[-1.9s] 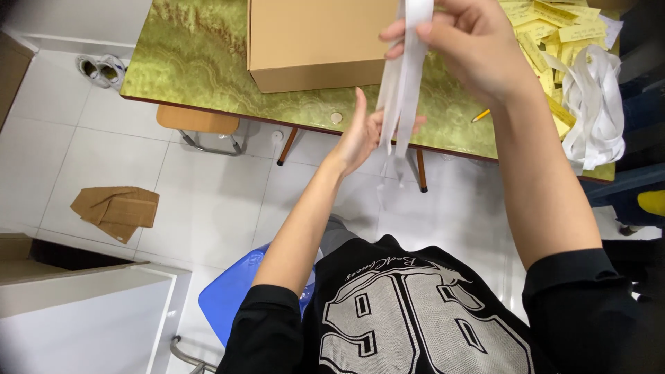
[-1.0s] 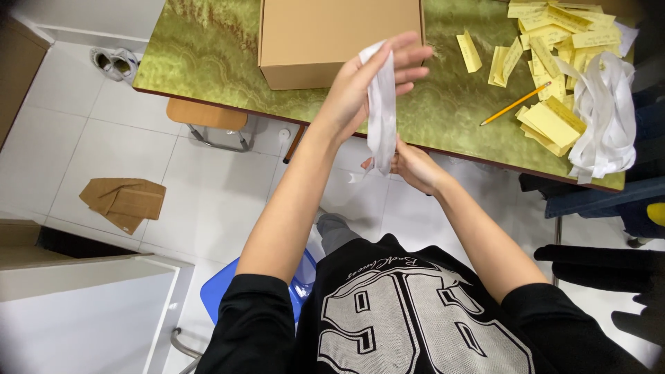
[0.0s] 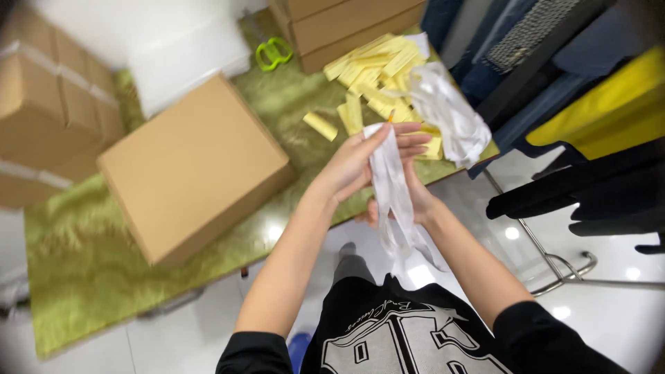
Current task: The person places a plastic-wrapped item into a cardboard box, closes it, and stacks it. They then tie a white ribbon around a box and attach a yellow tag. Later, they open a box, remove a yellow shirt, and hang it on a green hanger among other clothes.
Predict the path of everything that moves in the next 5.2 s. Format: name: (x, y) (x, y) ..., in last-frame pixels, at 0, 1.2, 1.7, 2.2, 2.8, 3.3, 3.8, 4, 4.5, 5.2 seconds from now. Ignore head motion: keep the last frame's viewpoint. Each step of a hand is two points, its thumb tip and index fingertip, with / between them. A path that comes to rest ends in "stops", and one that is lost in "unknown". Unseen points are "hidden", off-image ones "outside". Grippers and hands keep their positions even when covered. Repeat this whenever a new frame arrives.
white ribbon: (391, 185) (435, 100) (429, 94) hidden hidden hidden hidden hidden hidden hidden
cardboard box with hinged lid: (195, 169) (195, 169) (195, 169) (195, 169) (218, 159) (229, 156) (235, 158) (234, 161) (229, 167) (173, 198)
left hand: (392, 122)/(422, 126) (417, 81)/(405, 75) (409, 76)/(394, 68) (275, 111)/(268, 110) (184, 247)/(189, 241) (190, 259)/(191, 266) (193, 266)/(196, 271) (194, 270)/(200, 280) (158, 272)/(166, 277) outside
right hand: (423, 153)/(362, 176) (452, 121)/(463, 107) (434, 96)/(451, 86) (310, 107)/(319, 85) (249, 192)/(251, 170) (261, 205)/(249, 177) (261, 206)/(249, 180) (258, 204)/(247, 180) (277, 156)/(274, 148) (237, 203)/(228, 183)

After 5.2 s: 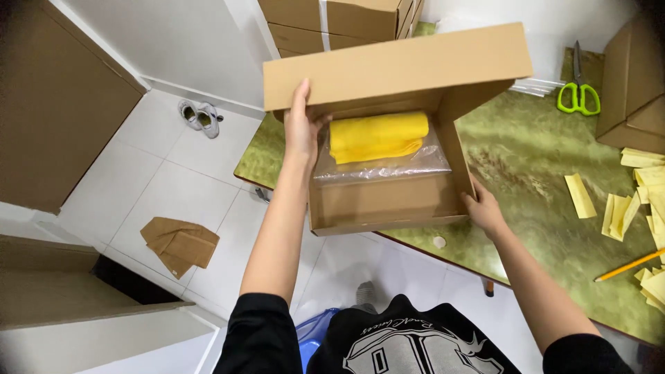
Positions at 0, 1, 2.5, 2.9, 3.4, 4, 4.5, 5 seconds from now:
cardboard box with hinged lid: (387, 140) (377, 127) (376, 158) stops
clear plastic zip bag: (381, 156) (377, 151) (380, 151) (404, 211) (399, 217) (411, 219) (414, 219) (394, 226)
left hand: (308, 76)/(314, 83) (346, 162)/(324, 133) (307, 142)/(281, 118) (327, 218)/(305, 206) (347, 292)/(347, 298) (372, 296)/(378, 309) (380, 299)/(392, 318) (333, 300)/(339, 317)
right hand: (461, 193)/(466, 172) (455, 186)/(456, 153) (457, 106)/(462, 92) (484, 198)/(497, 166) (489, 249)/(481, 249) (385, 312)/(385, 314) (386, 306)/(390, 320) (469, 271)/(469, 282)

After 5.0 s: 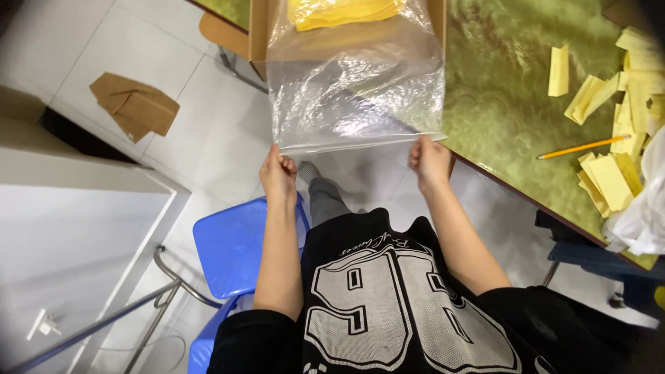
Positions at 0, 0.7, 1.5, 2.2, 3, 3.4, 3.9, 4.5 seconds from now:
clear plastic zip bag: (355, 78) (364, 80) (374, 62) outside (374, 75) (387, 83) (375, 50) outside
yellow polo shirt: (345, 12) (345, 12) (345, 12) (345, 12) (357, 24) (362, 28) (360, 5) outside
left hand: (274, 142)/(278, 159) (351, 123)/(344, 122) (340, 82)/(329, 84) outside outside outside outside outside
right hand: (422, 134)/(419, 145) (465, 123)/(461, 138) (474, 89)/(462, 114) (330, 28)/(338, 25) outside/(354, 0) outside/(337, 1) outside outside

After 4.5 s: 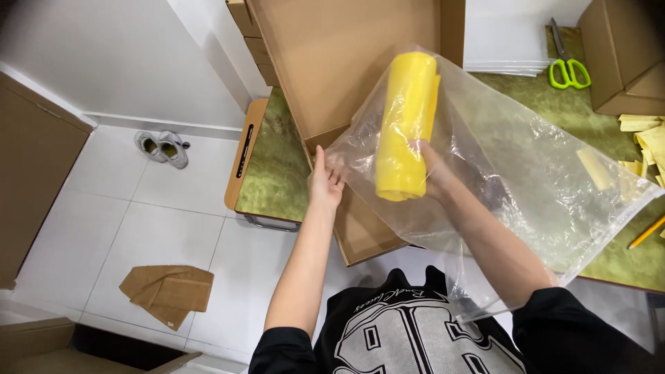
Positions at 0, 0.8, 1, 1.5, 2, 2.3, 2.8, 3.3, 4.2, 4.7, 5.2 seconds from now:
clear plastic zip bag: (483, 177) (363, 175) (364, 164) (383, 150) (547, 215) stops
yellow polo shirt: (407, 127) (459, 192) (491, 176) (559, 156) (607, 173) outside outside outside outside outside outside
left hand: (321, 143)/(327, 151) (221, 171)/(222, 162) (228, 179)/(229, 171) (261, 189)/(254, 184) (500, 214)/(506, 189) outside outside outside outside outside outside
right hand: (402, 130)/(388, 138) (474, 199)/(456, 191) (499, 186)/(493, 174) (556, 175)/(582, 154) (592, 199)/(616, 187) outside outside outside outside outside outside

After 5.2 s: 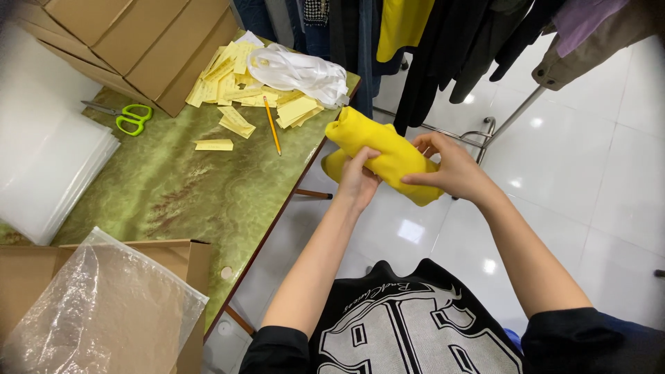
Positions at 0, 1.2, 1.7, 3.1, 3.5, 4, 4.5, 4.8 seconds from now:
yellow polo shirt: (382, 154) (392, 170) (383, 183) (425, 159) (451, 152) (503, 108) outside outside
left hand: (381, 149)/(367, 138) (386, 150)/(379, 148) (384, 162)/(372, 158) (372, 124)/(374, 128) (386, 114)/(381, 126) (450, 62)/(445, 72) outside outside
right hand: (404, 182)/(416, 145) (400, 178)/(406, 159) (391, 185)/(402, 146) (495, 117)/(494, 108) (542, 101)/(545, 89) (615, 54)/(628, 49) outside outside

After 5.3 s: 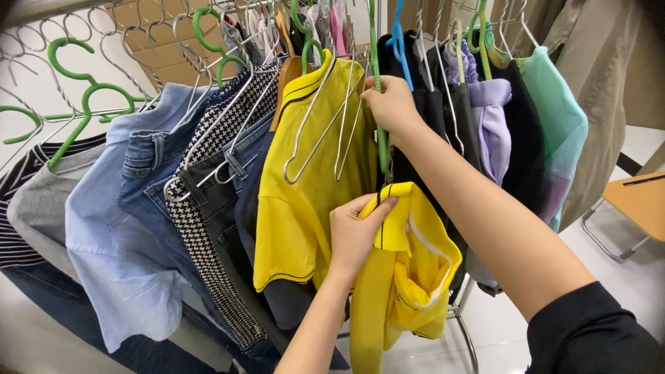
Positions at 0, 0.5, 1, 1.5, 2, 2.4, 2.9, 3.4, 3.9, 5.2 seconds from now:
yellow polo shirt: (403, 270) (425, 272) (554, 366) outside outside outside outside outside outside outside
green plastic hanger: (378, 93) (407, 96) (546, 204) outside outside outside outside outside outside outside
left hand: (393, 202)/(390, 196) (413, 204)/(412, 201) (556, 300)/(545, 295) outside outside outside outside outside outside/(422, 365) (407, 350)/(409, 348)
right hand: (367, 94)/(366, 84) (407, 107)/(403, 108) (613, 270)/(591, 267) outside outside outside (597, 368)/outside outside outside outside

